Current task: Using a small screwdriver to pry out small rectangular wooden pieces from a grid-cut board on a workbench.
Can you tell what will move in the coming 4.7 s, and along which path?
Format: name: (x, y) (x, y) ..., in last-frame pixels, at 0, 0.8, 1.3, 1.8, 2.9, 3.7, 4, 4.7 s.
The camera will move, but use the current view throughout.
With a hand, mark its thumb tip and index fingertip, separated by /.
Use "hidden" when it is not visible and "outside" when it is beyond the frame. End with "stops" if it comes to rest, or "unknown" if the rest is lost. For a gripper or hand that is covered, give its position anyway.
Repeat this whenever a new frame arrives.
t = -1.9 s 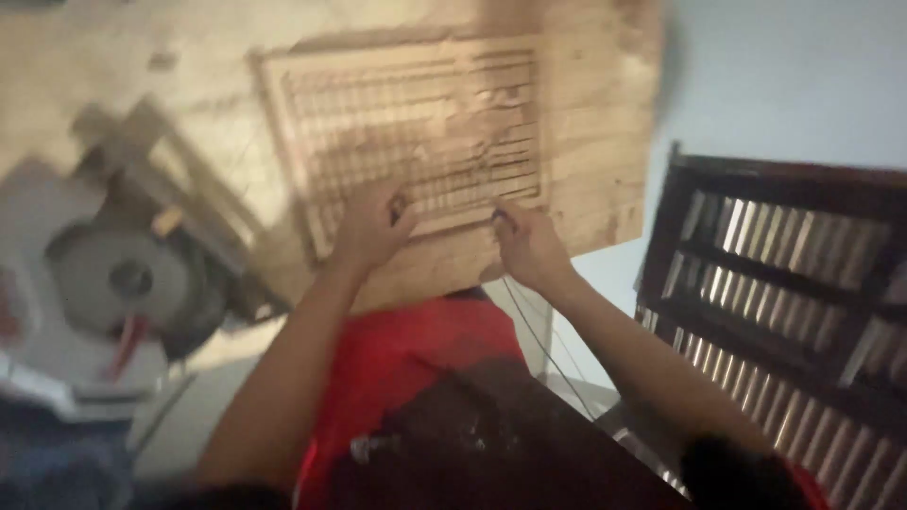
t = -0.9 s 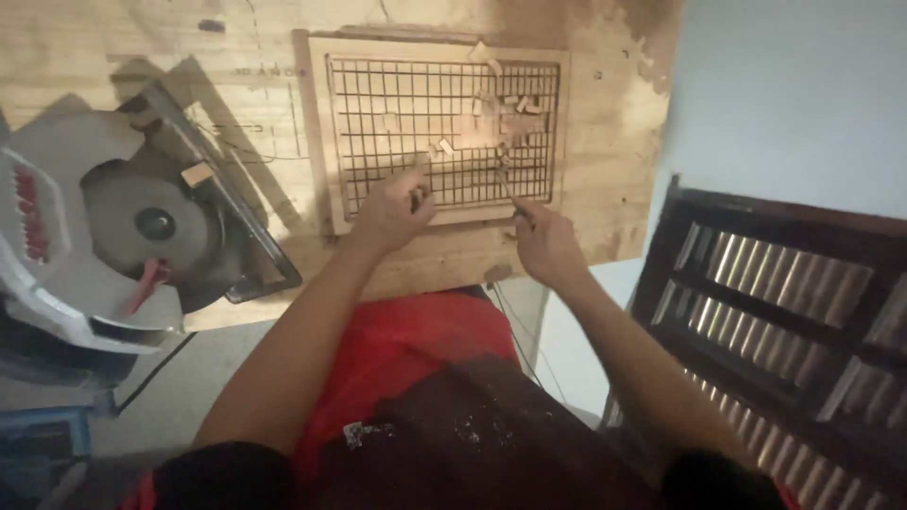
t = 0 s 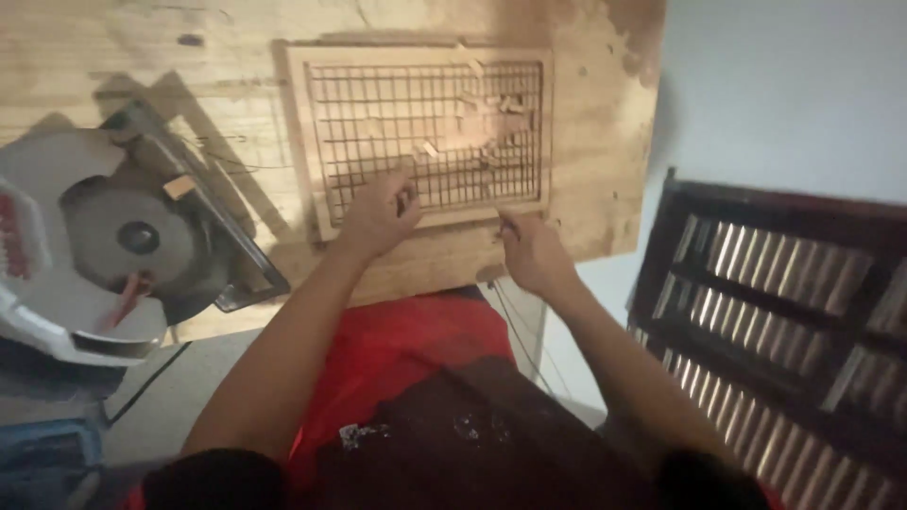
blue-handled screwdriver: (503, 221) (494, 226) (510, 208) (485, 214) (477, 226) (489, 191) (478, 236) (481, 227)
right hand: (500, 226)/(494, 215) (491, 235)/(484, 225) (515, 211)/(502, 202) (482, 223)/(481, 214) (472, 238)/(473, 220) (486, 192)/(484, 194) (472, 246)/(472, 237) (481, 237)/(474, 217)

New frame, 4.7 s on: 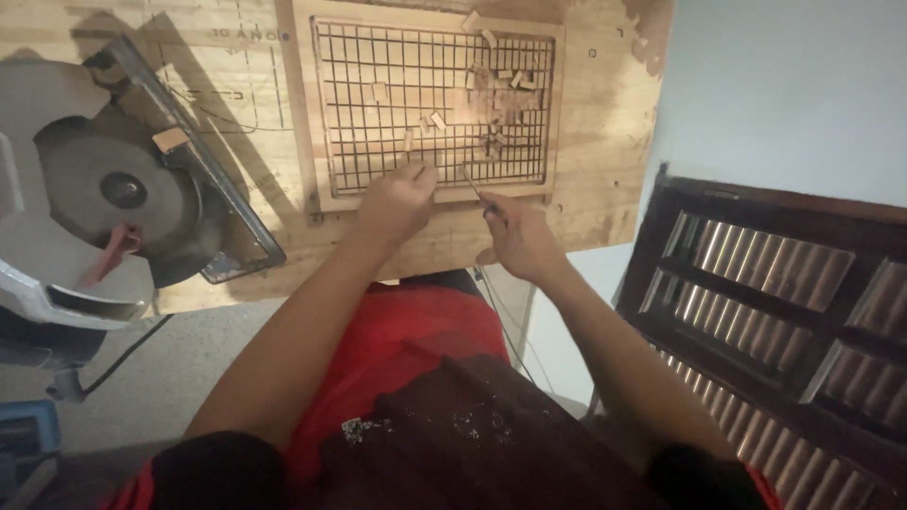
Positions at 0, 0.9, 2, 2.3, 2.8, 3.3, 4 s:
blue-handled screwdriver: (489, 207) (472, 137) (486, 86) (474, 89) (543, 176) (519, 157) (478, 87)
left hand: (433, 182)/(422, 190) (430, 181)/(421, 189) (421, 186)/(417, 188) (430, 178)/(422, 180) (458, 189)/(454, 188) (448, 181)/(440, 181) (421, 187)/(426, 175)
right hand: (489, 217)/(481, 197) (476, 133)/(494, 136) outside/(481, 6) (454, 74)/(480, 72) (542, 191)/(544, 169) (532, 165)/(527, 161) (454, 44)/(500, 50)

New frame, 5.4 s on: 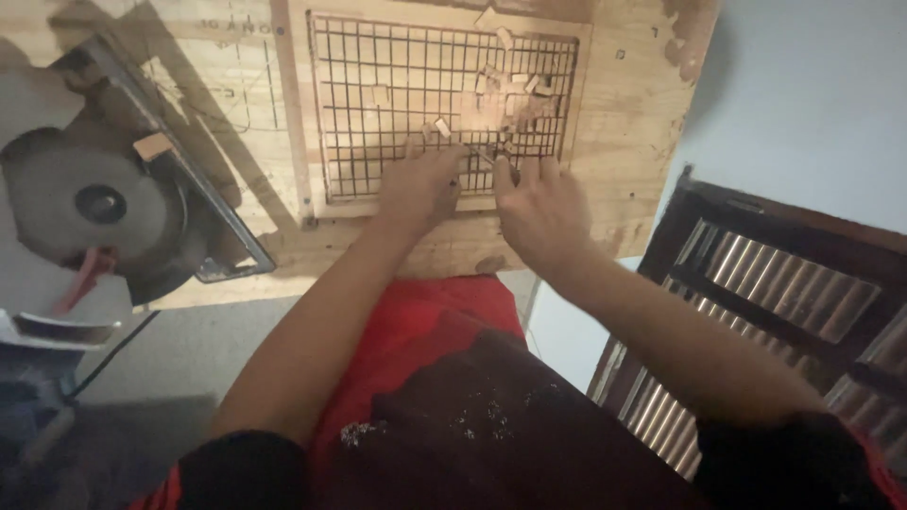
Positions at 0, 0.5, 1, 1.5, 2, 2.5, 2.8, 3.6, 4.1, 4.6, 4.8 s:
blue-handled screwdriver: (507, 169) (483, 188) (506, 171) (514, 161) (500, 190) (525, 152) (493, 209) (515, 185) (491, 203) (520, 193) (526, 154)
left hand: (452, 184)/(463, 158) (459, 183)/(450, 187) (459, 185)/(461, 170) (452, 172)/(458, 158) (457, 166)/(464, 162) (463, 159)/(464, 158) (465, 157)/(454, 159) (468, 168)/(463, 169) (473, 166)/(463, 182) (409, 127)/(399, 150) (423, 136)/(430, 140)
right hand: (513, 188)/(509, 175) (489, 223)/(494, 185) (524, 212)/(515, 180) (528, 185)/(523, 183) (510, 216)/(507, 199) (539, 170)/(536, 162) (501, 233)/(507, 200) (516, 211)/(519, 204) (493, 223)/(504, 192) (516, 213)/(542, 182) (523, 176)/(539, 156)

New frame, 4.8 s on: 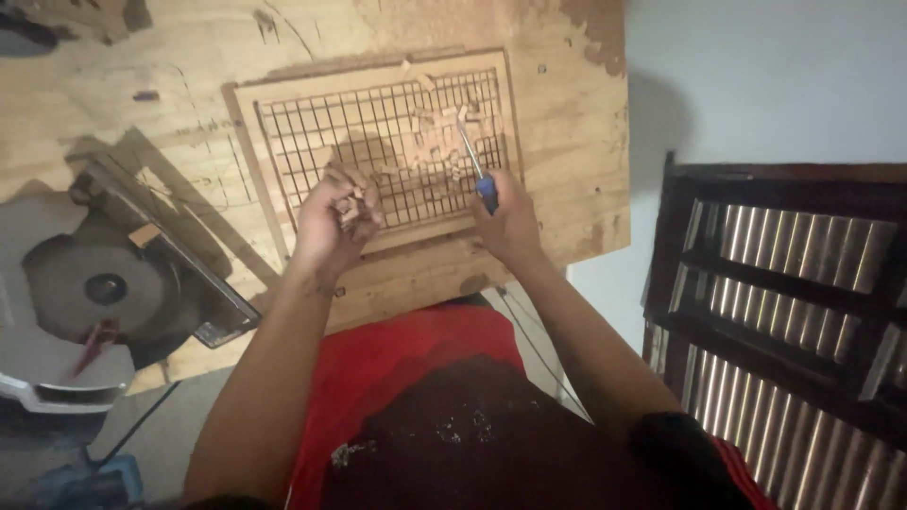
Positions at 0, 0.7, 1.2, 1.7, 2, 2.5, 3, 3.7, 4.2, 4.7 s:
blue-handled screwdriver: (482, 178) (552, 176) stops
handful of small wooden pieces: (351, 205) hidden hidden hidden (180, 121) (164, 113) (175, 117) stops
left hand: (352, 180)/(361, 182) (406, 201)/(397, 171) (399, 177)/(390, 172) (333, 139)/(328, 149) (189, 108)/(175, 112) (107, 92)/(90, 90) (220, 74)/(217, 56) (391, 30)/(404, 2) (299, 35)/outside (310, 175)/(300, 173)
right hand: (469, 197)/(481, 177) (517, 167)/(524, 154) (466, 173)/(454, 164) (456, 181)/(451, 170) (451, 177)/(449, 168) (263, 144)/(256, 113) (271, 75)/(246, 40) (430, 97)/(436, 90) (356, 109)/(343, 104) (374, 98)/(370, 88)

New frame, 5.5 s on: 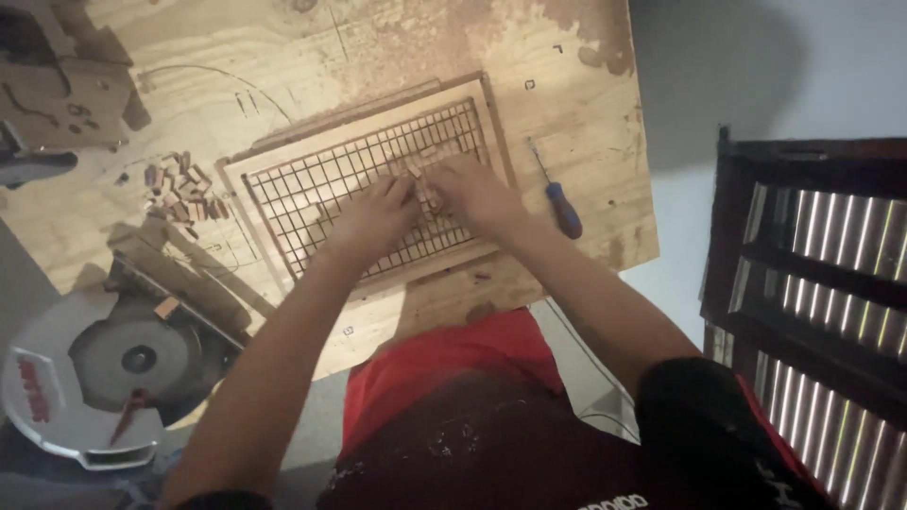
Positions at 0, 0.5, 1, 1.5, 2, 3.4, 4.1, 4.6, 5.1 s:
left hand: (412, 227)/(411, 210) (411, 222)/(408, 212) (416, 216)/(418, 195) (338, 214)/(340, 207) (152, 195)/(129, 190) (282, 269)/(289, 252) (179, 201)/(172, 196) (333, 238)/(334, 221) (404, 239)/(404, 224)
right hand: (440, 192)/(433, 188) (430, 232)/(431, 227) (425, 221)/(422, 217) (424, 226)/(417, 223) (428, 205)/(433, 208) (391, 224)/(389, 208) (386, 216)/(384, 209) (379, 210)/(377, 211) (429, 216)/(434, 206)

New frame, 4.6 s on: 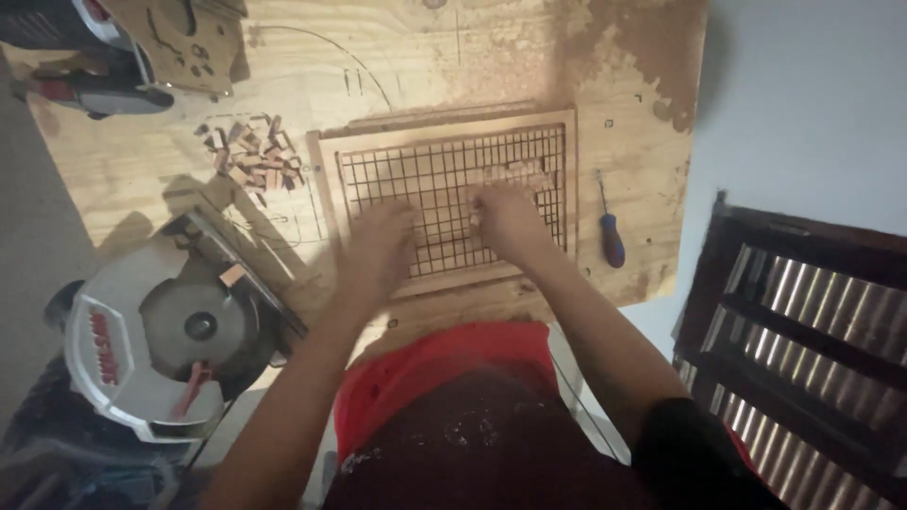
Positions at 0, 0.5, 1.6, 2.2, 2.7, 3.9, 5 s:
blue-handled screwdriver: (608, 221) (608, 221) (608, 221) (597, 228) (415, 224) (407, 203) (423, 216)
left hand: (419, 229)/(417, 212) (489, 242)/(491, 228) (480, 228)/(479, 222) (249, 147)/(243, 138) (367, 223)/(361, 214) (371, 233)/(364, 211) (378, 231)/(373, 202)
right hand: (482, 211)/(474, 211) (524, 226)/(526, 217) (469, 252)/(474, 244) (600, 250)/(610, 238) (426, 247)/(414, 224) (398, 225)/(388, 215) (413, 238)/(414, 230)

